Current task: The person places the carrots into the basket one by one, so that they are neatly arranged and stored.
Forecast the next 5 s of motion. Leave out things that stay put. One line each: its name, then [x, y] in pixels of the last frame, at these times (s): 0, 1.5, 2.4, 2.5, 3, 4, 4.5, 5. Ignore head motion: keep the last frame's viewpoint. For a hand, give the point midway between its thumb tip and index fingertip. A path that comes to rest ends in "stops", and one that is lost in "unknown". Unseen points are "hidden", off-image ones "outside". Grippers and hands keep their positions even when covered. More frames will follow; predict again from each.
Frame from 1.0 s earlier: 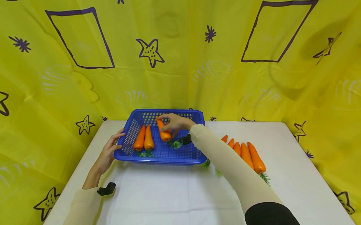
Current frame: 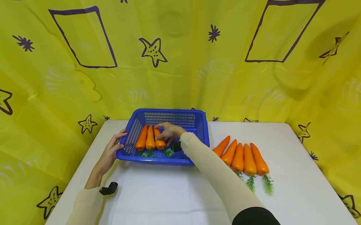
right hand: [157, 134] [160, 133] [173, 126] [175, 126] [197, 127] [250, 137] [257, 144] [259, 151]

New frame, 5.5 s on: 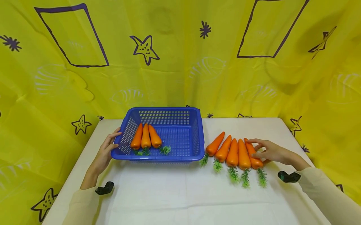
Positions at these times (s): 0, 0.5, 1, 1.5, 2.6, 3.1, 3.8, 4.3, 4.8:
orange carrot with green leaves: [254, 155] [254, 155] [254, 155] [255, 156] [253, 131] [238, 120] [195, 115] [173, 123] [164, 131]
right hand: [253, 149] [252, 149] [252, 150] [252, 150] [251, 127] [236, 116] [193, 111] [171, 119] [161, 127]

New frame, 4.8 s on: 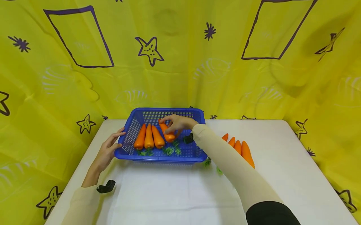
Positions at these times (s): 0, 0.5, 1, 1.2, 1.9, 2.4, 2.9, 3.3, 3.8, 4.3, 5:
right hand: [164, 128] [163, 132] [163, 133] [163, 134] [162, 133] [168, 131] [182, 120] [205, 120] [228, 130] [243, 141] [245, 150]

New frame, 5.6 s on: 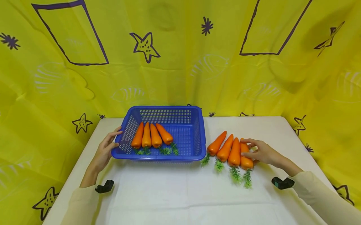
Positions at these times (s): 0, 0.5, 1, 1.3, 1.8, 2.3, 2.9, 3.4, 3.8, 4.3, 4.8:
orange carrot with green leaves: [246, 156] [246, 155] [249, 154] [251, 146] [250, 132] [241, 117] [209, 109] [183, 114] [173, 121] [171, 129] [173, 132]
right hand: [244, 148] [244, 149] [246, 148] [248, 142] [248, 126] [238, 112] [205, 104] [180, 110] [170, 118] [168, 127] [168, 129]

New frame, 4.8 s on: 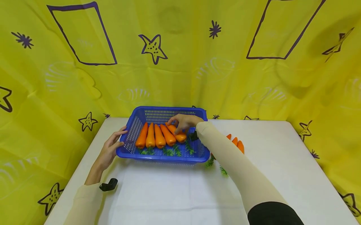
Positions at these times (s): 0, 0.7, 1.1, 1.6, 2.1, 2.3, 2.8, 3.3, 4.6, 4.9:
orange carrot with green leaves: [240, 147] [240, 147] [240, 147] [240, 147] [240, 147] [240, 147] [240, 147] [240, 147] [245, 159] [245, 159]
right hand: [173, 130] [172, 131] [172, 131] [171, 131] [175, 126] [182, 124] [207, 123] [232, 134] [241, 153] [241, 153]

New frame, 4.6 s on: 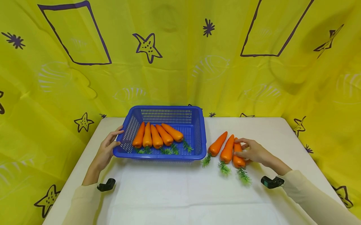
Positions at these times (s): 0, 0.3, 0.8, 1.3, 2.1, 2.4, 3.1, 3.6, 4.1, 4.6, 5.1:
orange carrot with green leaves: [239, 155] [238, 155] [240, 155] [245, 145] [232, 120] [214, 113] [164, 120] [145, 129] [140, 131] stops
right hand: [237, 150] [237, 150] [238, 149] [242, 141] [229, 116] [211, 109] [161, 117] [142, 125] [138, 128] stops

